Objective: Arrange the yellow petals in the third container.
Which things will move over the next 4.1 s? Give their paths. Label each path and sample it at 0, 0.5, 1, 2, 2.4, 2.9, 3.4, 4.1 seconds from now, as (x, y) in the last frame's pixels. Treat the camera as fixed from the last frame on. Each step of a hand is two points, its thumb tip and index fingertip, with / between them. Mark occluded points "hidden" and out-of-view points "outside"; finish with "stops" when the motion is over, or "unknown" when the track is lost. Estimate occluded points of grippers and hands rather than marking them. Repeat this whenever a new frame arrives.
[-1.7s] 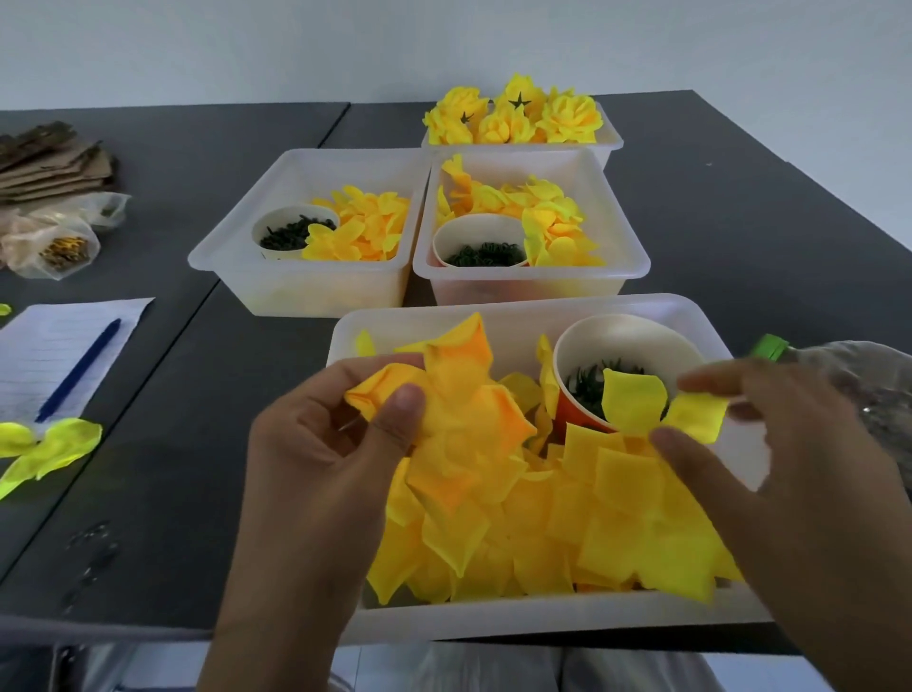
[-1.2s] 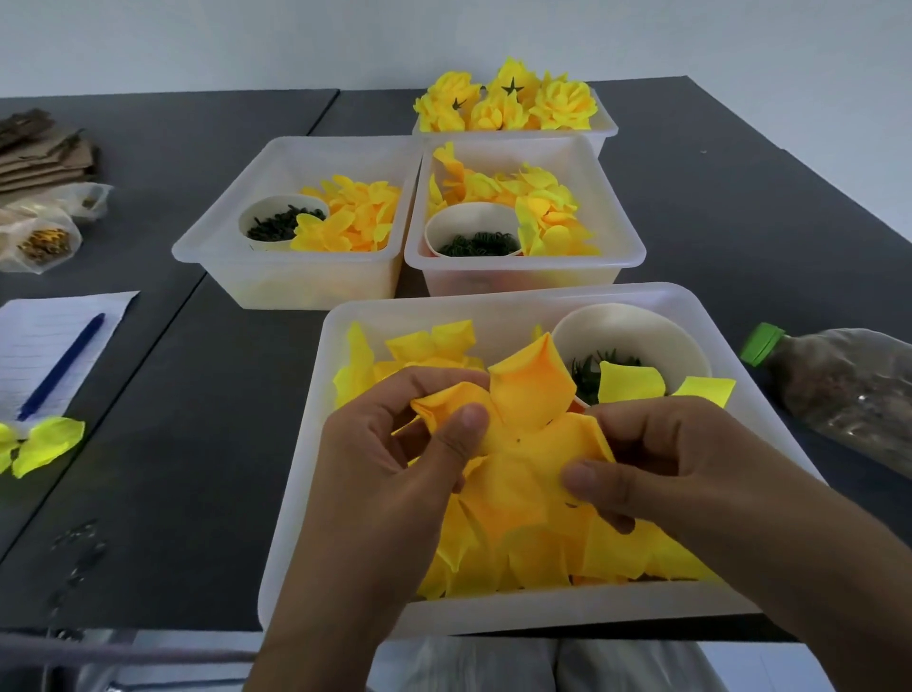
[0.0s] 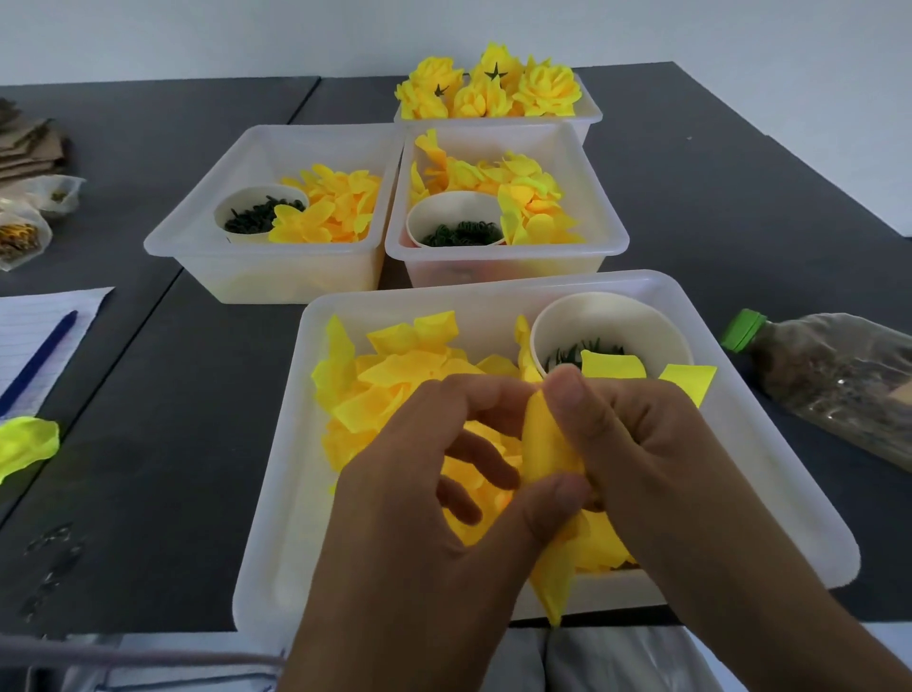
large yellow pointed petal piece: (549, 457) (533, 401) (617, 397) stops
large yellow pointed petal piece: hidden hidden (385, 426) (564, 515) (523, 495) (390, 394) (430, 405) (449, 376)
orange-tipped yellow petal piece: (550, 478) (441, 385) (375, 419) (569, 494) (566, 460) (646, 407) (706, 368) (649, 380)
left hand: (618, 498)/(570, 396) (413, 396)/(456, 359) (386, 400)/(366, 360) (624, 523)/(579, 441) (561, 474)/(539, 470) (357, 384)/(373, 369) (388, 331)/(443, 432) (449, 350)/(412, 263)
right hand: (539, 375)/(565, 485) (560, 398)/(539, 457) (630, 408)/(633, 397) (544, 489)/(595, 522) (582, 483)/(576, 517) unknown

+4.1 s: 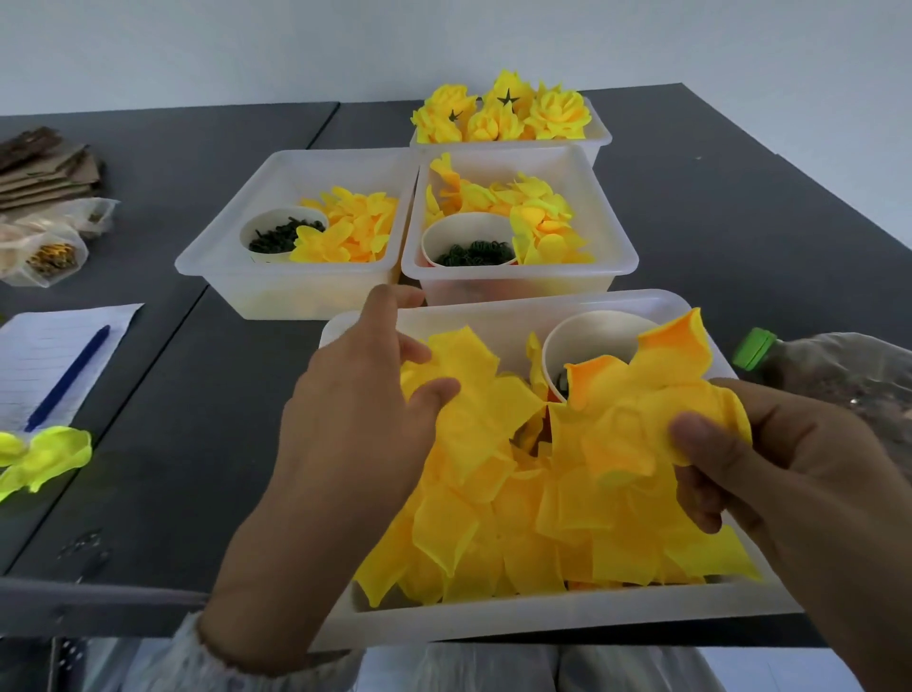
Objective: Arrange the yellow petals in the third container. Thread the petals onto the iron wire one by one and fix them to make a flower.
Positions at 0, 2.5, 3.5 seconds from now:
translucent plastic tray of petals: (544, 465) (722, 217) (715, 218)
green-capped plastic bottle with wire: (848, 378) (848, 378) (892, 422)
left hand: (463, 367)/(429, 284) (281, 265)/(313, 251) (393, 398)/(426, 389)
right hand: (728, 430)/(666, 455) (783, 219)/(801, 225) outside

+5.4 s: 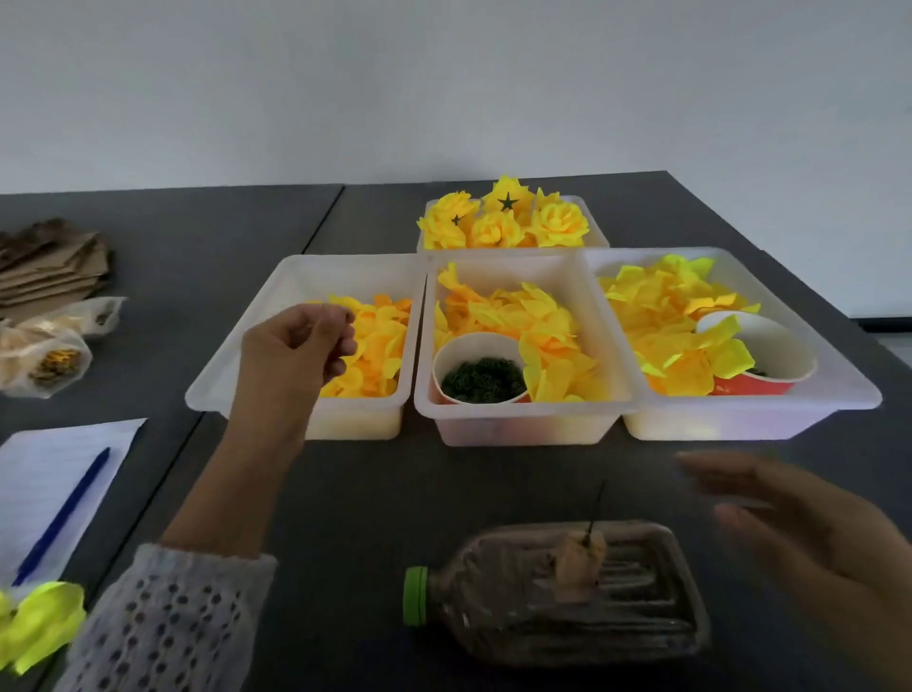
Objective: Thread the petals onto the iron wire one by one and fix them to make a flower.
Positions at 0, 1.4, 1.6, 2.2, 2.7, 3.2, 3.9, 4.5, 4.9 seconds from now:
green-capped plastic bottle with wire: (563, 594) (575, 609) (577, 608) (579, 608) (567, 599) stops
small yellow four-lobed petal: hidden hidden hidden hidden hidden hidden (502, 371) (622, 481) (608, 479)

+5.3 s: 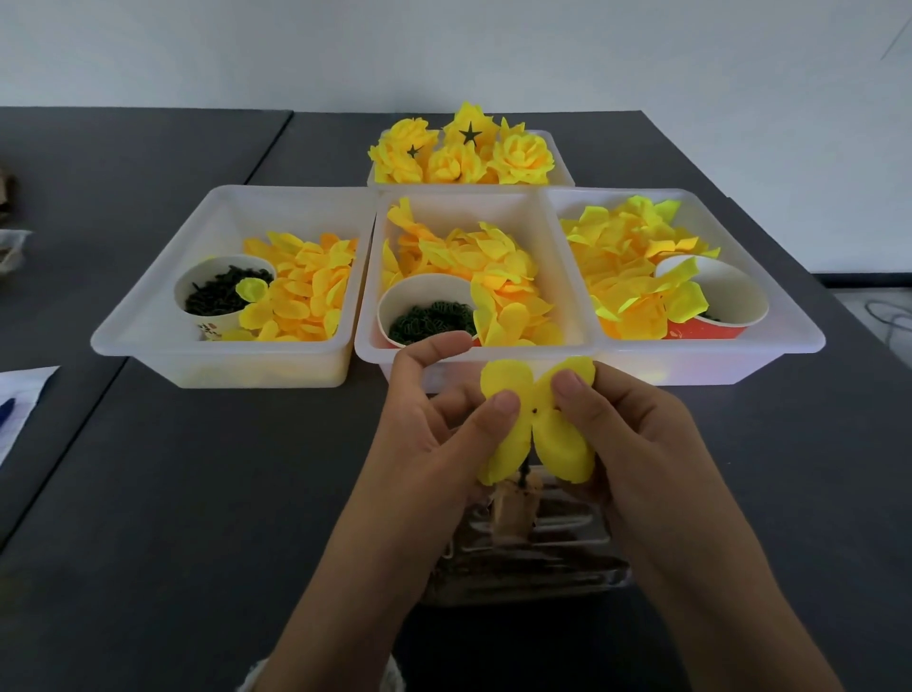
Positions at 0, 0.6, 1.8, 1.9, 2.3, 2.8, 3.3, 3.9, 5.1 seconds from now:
small yellow four-lobed petal: (536, 415) (529, 480) (536, 481) (536, 480) (535, 481) (535, 479) (534, 479) (532, 479) (517, 495)
small green plastic cap: hidden hidden hidden hidden (487, 273) (540, 404) (533, 411) hidden hidden
left hand: (519, 401)/(480, 332) (538, 441)/(501, 370) (587, 470)/(542, 474) (586, 470)/(544, 474) (584, 461)/(551, 471) (585, 458)/(551, 467) (575, 457)/(548, 476) (578, 459)/(545, 471) (565, 471)/(543, 482)
right hand: (567, 381)/(519, 368) (563, 428)/(566, 433) (427, 322)/(402, 329) (428, 312)/(418, 321) (475, 263)/(478, 245) (542, 390)/(516, 358) (527, 395)/(510, 371) (521, 389)/(518, 408) (510, 475)/(513, 467)

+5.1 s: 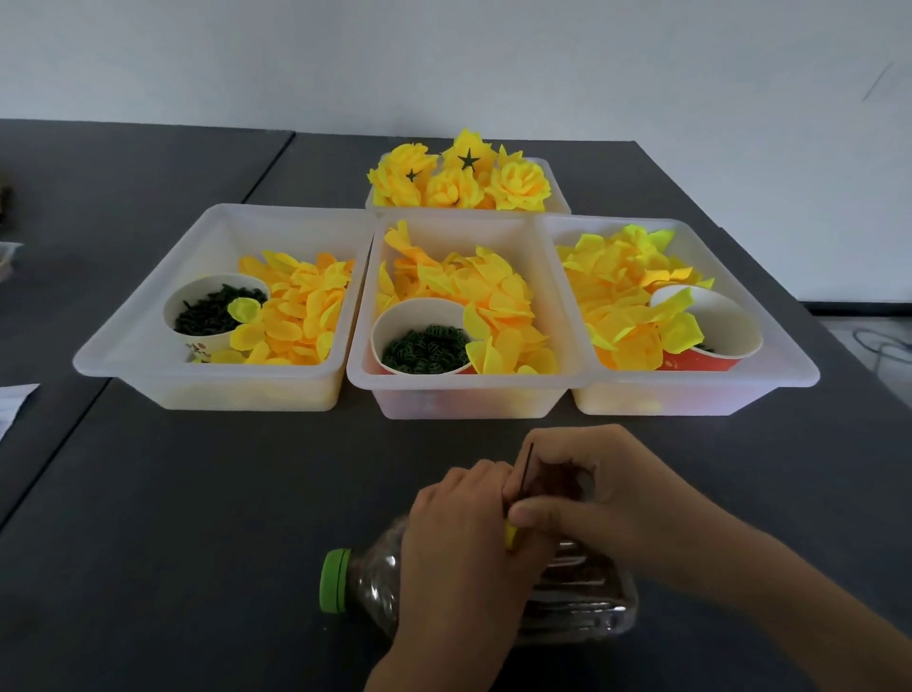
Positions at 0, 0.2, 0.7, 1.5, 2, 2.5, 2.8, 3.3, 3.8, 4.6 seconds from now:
yellow four-lobed petal: hidden hidden (523, 354) (530, 465) (534, 482) (534, 483) (536, 481) (565, 472) (615, 456) (530, 481)
left hand: (560, 509)/(537, 521) (557, 510)/(532, 497) (536, 579)/(495, 436) (505, 441)/(499, 380) (473, 446)/(464, 445) (457, 456)/(439, 468) (461, 459)/(440, 472) unknown
right hand: (503, 514)/(507, 506) (550, 352)/(527, 359) (532, 347)/(526, 353) (584, 408)/(583, 446) (600, 450)/(604, 457) (605, 443)/(616, 452) (610, 443)/(617, 452) (652, 374)/(626, 423) (631, 392)/(651, 460) (589, 447)/(561, 481)

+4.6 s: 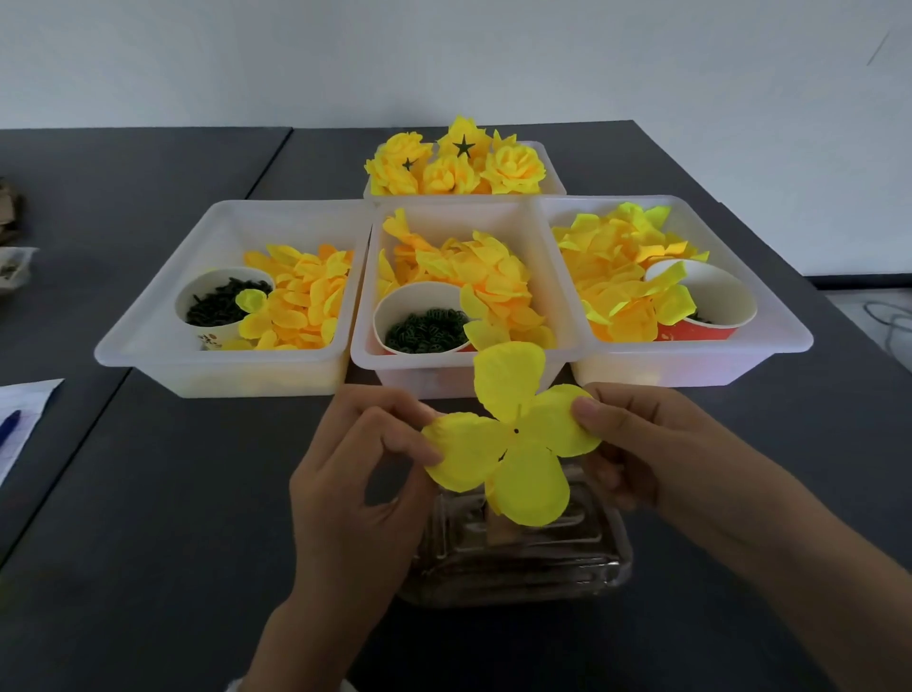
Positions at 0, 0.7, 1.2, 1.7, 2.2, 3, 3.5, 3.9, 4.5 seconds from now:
yellow four-lobed petal: (514, 431) (516, 415) (510, 467) (504, 476) stops
yellow four-lobed petal: hidden hidden hidden hidden hidden (454, 344) (517, 342) (521, 393) (515, 420)
left hand: (452, 436)/(430, 450) (452, 424)/(437, 437) (452, 492)/(448, 501) (377, 464)/(401, 444) (382, 451)/(407, 424) (272, 291)/(402, 303) (485, 328)/(461, 258) (443, 344)/(469, 329) (445, 366)/(464, 357)
right hand: (576, 406)/(553, 441) (580, 381)/(553, 415) (551, 442)/(570, 484) (545, 247)/(539, 256) (509, 263)/(507, 275) (530, 329)/(521, 334) (601, 280)/(570, 384) (574, 366)/(593, 440) (576, 420)/(584, 473)

